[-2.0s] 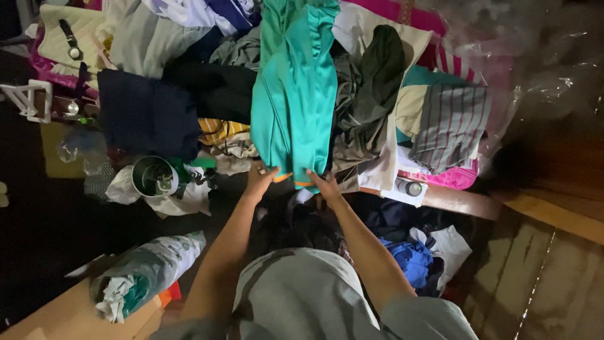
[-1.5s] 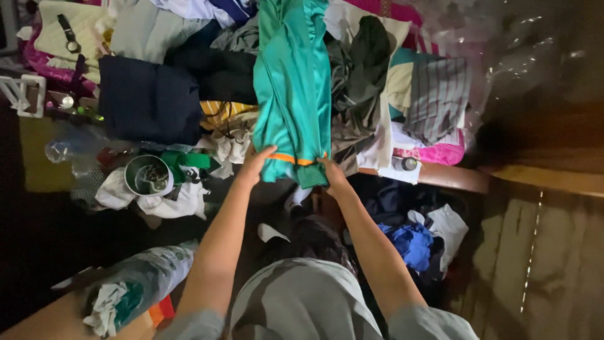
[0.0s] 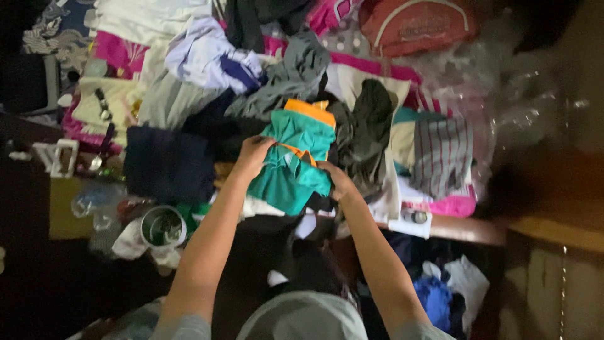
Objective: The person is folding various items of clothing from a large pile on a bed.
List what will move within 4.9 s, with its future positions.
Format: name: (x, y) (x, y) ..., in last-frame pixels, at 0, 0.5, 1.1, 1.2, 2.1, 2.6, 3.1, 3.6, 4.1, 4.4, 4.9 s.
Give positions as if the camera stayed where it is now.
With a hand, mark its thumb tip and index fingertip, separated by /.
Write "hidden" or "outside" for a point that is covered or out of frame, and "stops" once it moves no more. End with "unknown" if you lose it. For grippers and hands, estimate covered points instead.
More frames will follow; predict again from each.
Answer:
teal garment with orange trim: (294, 159) (290, 160) (289, 159) (289, 159) (262, 177) (286, 163) (289, 159) (280, 173) (253, 200) (163, 174) (160, 164)
left hand: (272, 139)/(276, 142) (271, 124)/(264, 123) (240, 179)/(240, 191) (253, 199)/(255, 202) (252, 190)/(239, 177) (285, 174)/(269, 161) (292, 173)/(288, 174) (275, 183)/(278, 186) (239, 211)/(236, 205) (169, 200)/(173, 197) (168, 182)/(159, 186)
right hand: (318, 164)/(311, 166) (320, 143)/(329, 144) (325, 188)/(327, 190) (308, 215)/(311, 215) (267, 181)/(270, 168) (300, 141)/(302, 135) (301, 143)/(303, 130) (299, 152)/(299, 151) (264, 178)/(262, 185) (223, 153)/(217, 154) (257, 172)/(256, 174)

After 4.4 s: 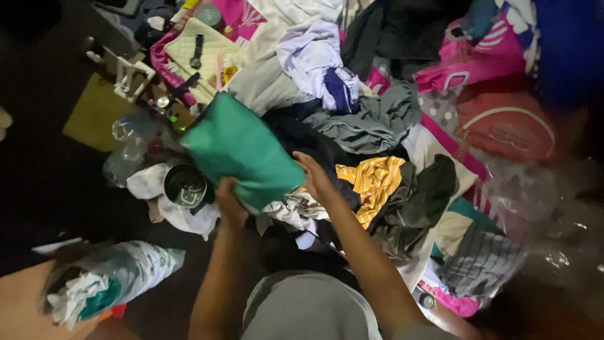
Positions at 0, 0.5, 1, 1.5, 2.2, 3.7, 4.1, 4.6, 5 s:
teal garment with orange trim: (241, 151) (235, 135) (242, 133) stops
lavender-white garment with navy trim: (317, 64) (317, 64) (317, 64) (317, 64) (317, 64) (327, 218) (291, 237) (266, 264) (273, 267)
left hand: (234, 178)/(236, 175) (234, 155)/(221, 152) (274, 191)/(266, 169) (314, 188)/(314, 167) (307, 183)/(304, 167) (310, 206)/(319, 200) (251, 245)/(265, 240) (230, 271)/(244, 269) (221, 277)/(240, 265)
right hand: (304, 160)/(293, 155) (318, 188)/(313, 188) (341, 170)/(335, 171) (329, 144)/(330, 138) (337, 116)/(340, 107) (335, 237)/(328, 225) (329, 250)/(322, 239) (281, 295)/(285, 274) (319, 309)/(301, 288)

